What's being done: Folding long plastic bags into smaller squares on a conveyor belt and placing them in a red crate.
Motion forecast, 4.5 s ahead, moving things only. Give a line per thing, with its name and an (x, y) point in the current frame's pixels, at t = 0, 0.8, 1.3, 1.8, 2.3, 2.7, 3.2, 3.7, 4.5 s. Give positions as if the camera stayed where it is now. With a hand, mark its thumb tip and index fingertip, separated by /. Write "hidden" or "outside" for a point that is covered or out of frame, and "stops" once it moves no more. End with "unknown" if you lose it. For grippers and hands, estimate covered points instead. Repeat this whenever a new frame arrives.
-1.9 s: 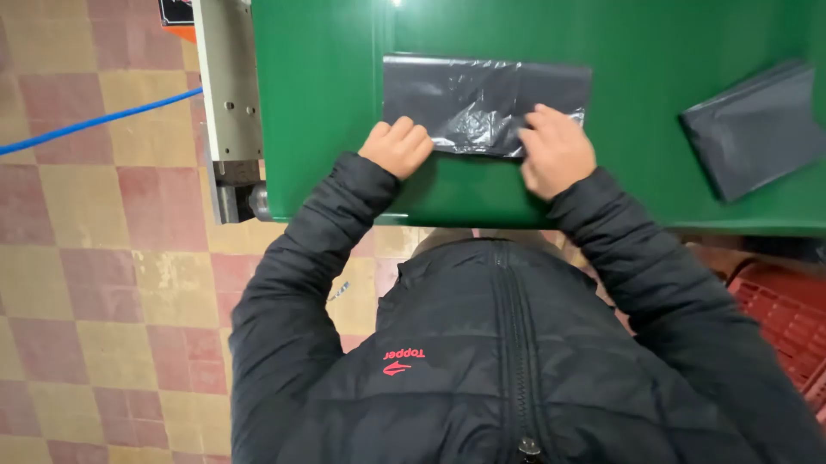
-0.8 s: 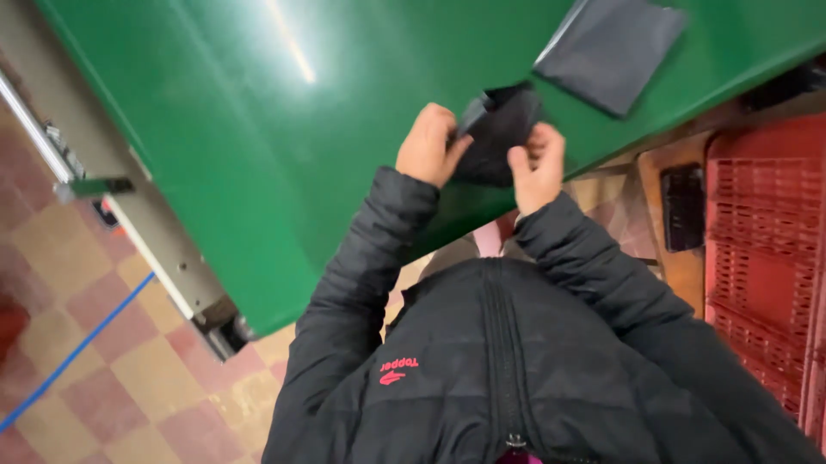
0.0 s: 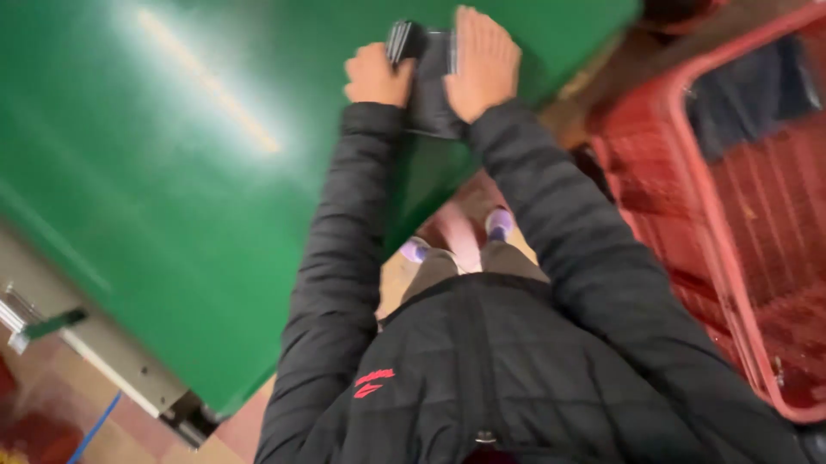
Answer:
dark gray plastic bag: (429, 80) (723, 120) (784, 91) (804, 90) stops
dark gray plastic bag: hidden hidden hidden outside outside (454, 29) (447, 57) (411, 103) (423, 89)
left hand: (407, 61)/(381, 47) (522, 144)/(519, 123) (530, 139)/(528, 117) (525, 151)/(526, 135) (497, 172)/(481, 144) (505, 176)/(490, 142) (503, 213)/(498, 208) (308, 105)/(320, 98) (375, 95)/(348, 76)
right hand: (453, 69)/(466, 7) (744, 144)/(765, 132) (763, 146)/(778, 147) (671, 89)/(710, 53) outside (576, 61)/(604, 10) (611, 83)/(632, 43) outside/(521, 13) (429, 4)/outside

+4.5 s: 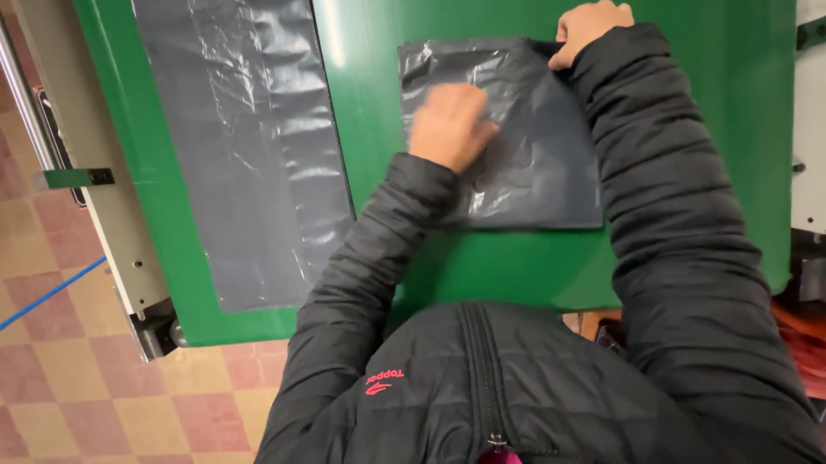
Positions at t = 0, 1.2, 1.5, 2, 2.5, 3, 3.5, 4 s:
dark gray plastic bag: (510, 135) (509, 186) (516, 195) (528, 186) (483, 244) stops
dark gray plastic bag: (252, 135) (252, 135) (252, 135) (252, 135) (258, 142) (234, 154) (299, 168) (310, 183)
left hand: (487, 123)/(479, 93) (439, 203)/(443, 196) (470, 242)/(470, 233) (495, 162)/(479, 156) (323, 276)/(294, 231) (283, 282)/(270, 272) (182, 146)/(182, 141) (203, 130)/(192, 130)
right hand: (553, 68)/(569, 43) (545, 223)/(543, 217) (477, 246)/(473, 228) (552, 216)/(551, 216) (357, 242)/(351, 202) (315, 265)/(305, 255) (349, 127)/(344, 106) (316, 114)/(318, 85)

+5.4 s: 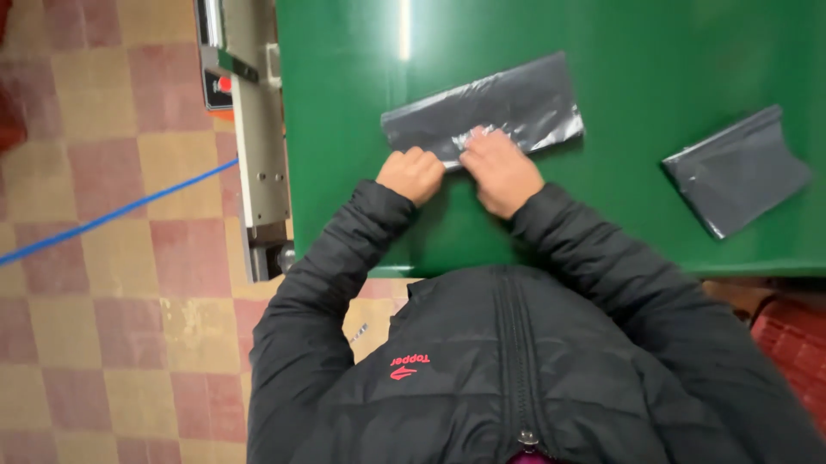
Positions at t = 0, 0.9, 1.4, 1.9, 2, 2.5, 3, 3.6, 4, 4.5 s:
dark gray plastic bag: (483, 112) (565, 143) (713, 102) (671, 115) (714, 126) outside outside outside stops
dark gray plastic bag: hidden hidden hidden hidden hidden hidden hidden (780, 24) (756, 92) (728, 95)
left hand: (435, 176)/(432, 173) (550, 117)/(543, 105) (712, 66)/(692, 63) (680, 86)/(673, 73) (742, 111)/(762, 90) outside (696, 252)/(673, 254) (695, 269)/(670, 262) (662, 259)/(685, 217) (671, 263)/(672, 227)
right hand: (484, 174)/(466, 156) (589, 153)/(611, 139) (758, 102)/(817, 94) (729, 120)/outside (773, 128)/outside outside outside outside (808, 177)/outside (781, 183)/(818, 172)

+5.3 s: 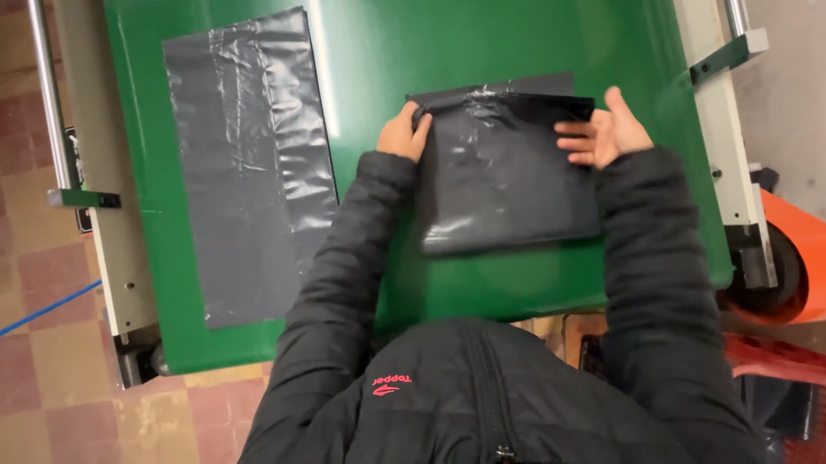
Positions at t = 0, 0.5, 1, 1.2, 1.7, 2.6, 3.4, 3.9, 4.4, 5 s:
dark gray plastic bag: (506, 168) (505, 166) (498, 182) (511, 184) (516, 181) (564, 211) stops
dark gray plastic bag: (248, 168) (248, 168) (248, 168) (248, 168) (248, 168) (248, 168) (235, 189) (280, 196) (285, 198) (272, 199)
left hand: (429, 115)/(419, 107) (437, 114)/(426, 101) (391, 143)/(449, 145) (388, 159)/(428, 150) (458, 225)/(457, 221) (424, 239)/(401, 197) (260, 293)/(253, 276) (207, 151)/(206, 147) (215, 150)/(194, 142) (183, 190)/(236, 180)
right hand: (620, 85)/(566, 109) (532, 97)/(543, 63) (556, 182)/(556, 180) (564, 215)/(560, 209) (504, 235)/(498, 216) (494, 242)/(499, 226) (340, 268)/(336, 258) (354, 141)/(362, 133) (331, 142)/(335, 120) (335, 217)/(323, 214)

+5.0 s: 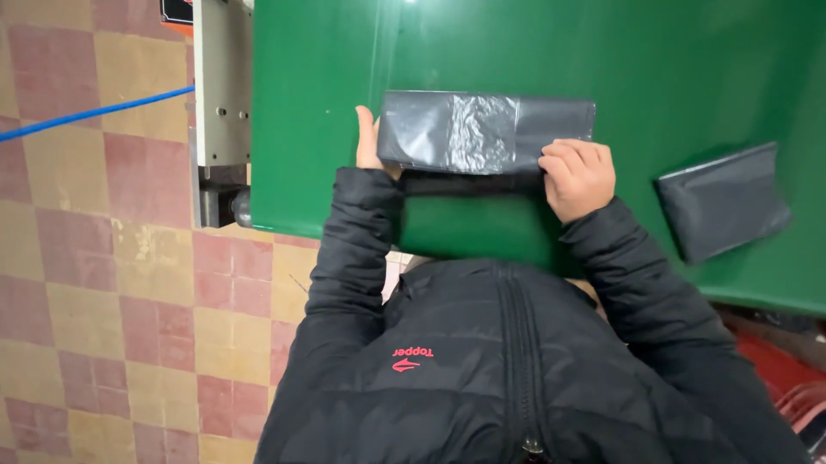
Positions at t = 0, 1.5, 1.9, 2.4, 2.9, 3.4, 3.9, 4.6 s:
dark gray plastic bag: (488, 135) (606, 159) (747, 96) (772, 148) outside (797, 346) outside outside
left hand: (359, 108)/(408, 102) (580, 143)/(574, 127) (726, 60)/(701, 43) (737, 113)/(760, 96) (773, 238)/(777, 215) (669, 226)/(647, 226) (628, 211)/(602, 227) (655, 247)/(643, 230)
right hand: (549, 165)/(542, 161) (605, 172)/(623, 162) (757, 99)/(821, 90) (764, 124)/outside outside (803, 355)/(808, 365) outside (779, 199)/(813, 190)

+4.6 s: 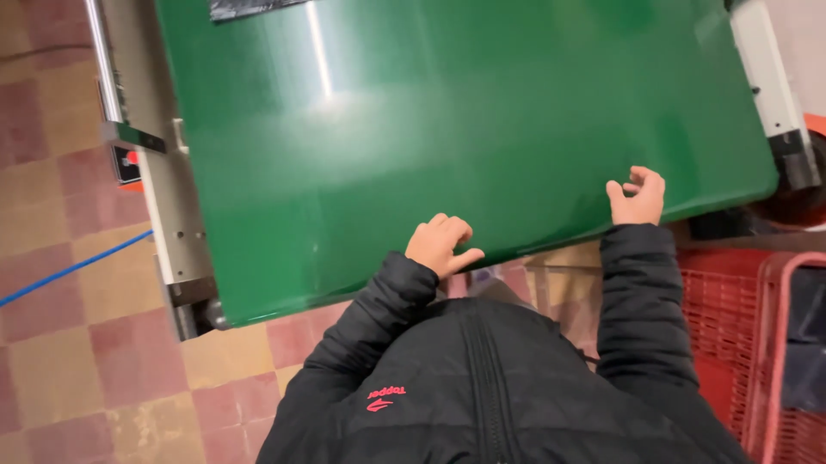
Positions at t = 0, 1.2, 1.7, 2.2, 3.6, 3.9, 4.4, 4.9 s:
dark gray plastic bag: hidden (493, 147) (460, 140) (472, 141) (531, 161) (529, 173) (498, 173) (435, 222)
dark gray plastic bag: (252, 8) (252, 8) (252, 8) (252, 8) (252, 8) (252, 8) (252, 8) (219, 192)
left hand: (478, 254)/(464, 241) (450, 268)/(462, 257) (386, 91)/(379, 86) (416, 97)/(406, 75) (500, 217)/(493, 210) (498, 167)/(485, 168) (391, 213)/(366, 177) (297, 270)/(282, 250)
right hand: (611, 183)/(635, 167) (638, 202)/(640, 191) (539, 56)/(534, 83) (505, 92)/(520, 65) (493, 232)/(483, 219) (550, 200)/(538, 184) (498, 207)/(511, 194) (310, 264)/(296, 223)

